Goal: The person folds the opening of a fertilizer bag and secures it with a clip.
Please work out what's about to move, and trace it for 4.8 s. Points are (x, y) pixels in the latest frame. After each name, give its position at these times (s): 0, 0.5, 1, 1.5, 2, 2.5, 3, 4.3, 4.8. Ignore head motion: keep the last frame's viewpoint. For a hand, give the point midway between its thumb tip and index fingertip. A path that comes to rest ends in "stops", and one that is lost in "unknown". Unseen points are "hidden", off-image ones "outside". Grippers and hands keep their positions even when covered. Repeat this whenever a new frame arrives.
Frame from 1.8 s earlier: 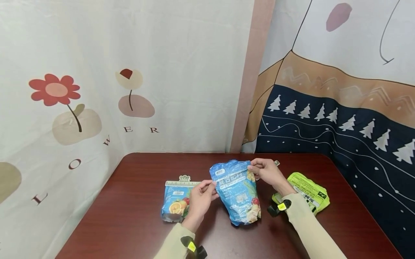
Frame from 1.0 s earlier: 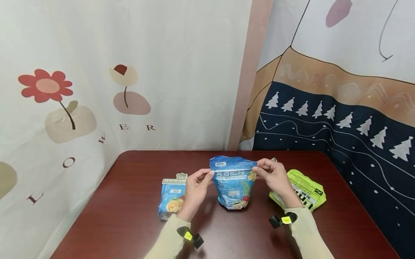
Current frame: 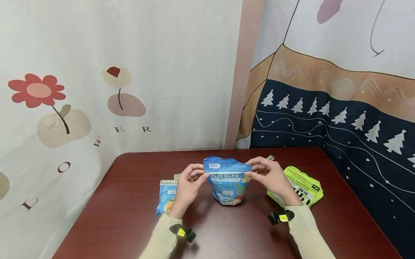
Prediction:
blue fertilizer bag: (228, 183) (228, 184) (228, 187) (229, 190) (229, 192) stops
left hand: (201, 171) (206, 173) (207, 175) (207, 179) (216, 179) (221, 180) stops
right hand: (241, 170) (239, 172) (238, 175) (239, 178) (231, 180) (225, 181) stops

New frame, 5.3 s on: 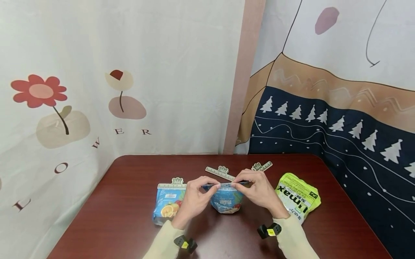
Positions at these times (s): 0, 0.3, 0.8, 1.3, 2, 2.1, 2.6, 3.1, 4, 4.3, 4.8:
left hand: (215, 186) (215, 186) (210, 185) (210, 185) (205, 185) (205, 185) (205, 185) (201, 185) stops
right hand: (226, 186) (226, 186) (228, 184) (229, 185) (233, 184) (233, 184) (234, 185) (238, 183) (241, 179) (242, 172) (233, 169)

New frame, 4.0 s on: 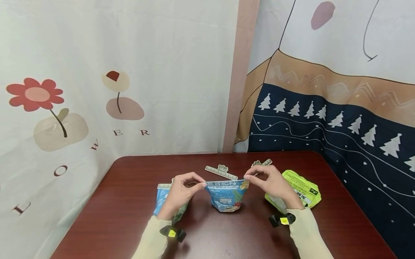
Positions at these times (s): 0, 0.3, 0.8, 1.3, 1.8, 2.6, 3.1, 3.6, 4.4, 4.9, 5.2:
piano-key pattern clip: (221, 172) (221, 172) (221, 172) (221, 172) (221, 172) (220, 172) (222, 173) (223, 172) (230, 170) (237, 168) (238, 166)
right hand: (240, 178) (241, 170) (232, 167) (226, 166) (220, 165) (216, 170) (215, 168) (217, 167) (226, 164) (234, 162) (236, 159)

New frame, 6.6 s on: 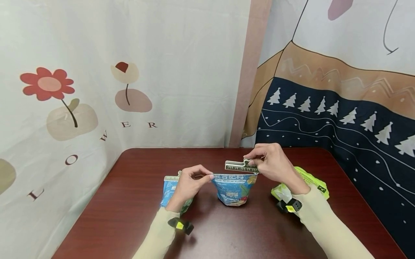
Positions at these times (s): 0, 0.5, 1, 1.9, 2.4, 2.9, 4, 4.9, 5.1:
blue fertilizer bag: (233, 190) (233, 190) (233, 190) (232, 191) (231, 191) (231, 192) (233, 191) (229, 192) (226, 194)
piano-key pattern clip: (243, 167) (241, 170) (238, 174) (229, 176) (228, 176) (228, 176) (232, 175) (227, 170) (224, 169)
left hand: (208, 176) (208, 176) (208, 176) (206, 176) (206, 178) (207, 178) (207, 178) (202, 173) (200, 173)
right hand: (243, 161) (240, 164) (237, 168) (226, 171) (224, 172) (222, 174) (245, 179) (238, 173) (236, 173)

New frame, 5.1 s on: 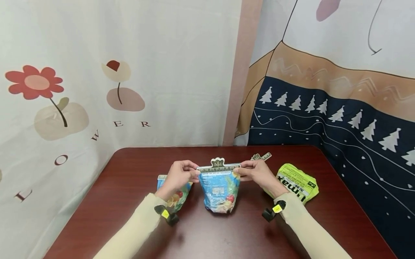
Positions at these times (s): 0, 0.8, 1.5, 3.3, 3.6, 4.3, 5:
piano-key pattern clip: (218, 167) (215, 173) stops
left hand: (194, 171) (192, 177) (194, 180) (263, 166) (270, 169) (273, 170) (270, 167)
right hand: (229, 171) (225, 178) (227, 182) (314, 174) unknown

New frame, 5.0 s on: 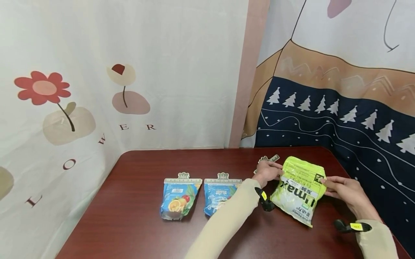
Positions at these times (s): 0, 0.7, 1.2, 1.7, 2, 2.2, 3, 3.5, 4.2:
lime green fertilizer bag: (300, 189) (294, 185) (290, 186) (292, 190) (292, 189) (292, 189) (290, 188) (290, 191) (291, 196)
left hand: (279, 170) (271, 170) (266, 179) (269, 186) (268, 183) (267, 182) (273, 182) (274, 181) (273, 184)
right hand: (316, 180) (309, 170) (307, 171) (310, 179) (307, 182) (308, 181) (304, 178) (303, 178) (303, 182)

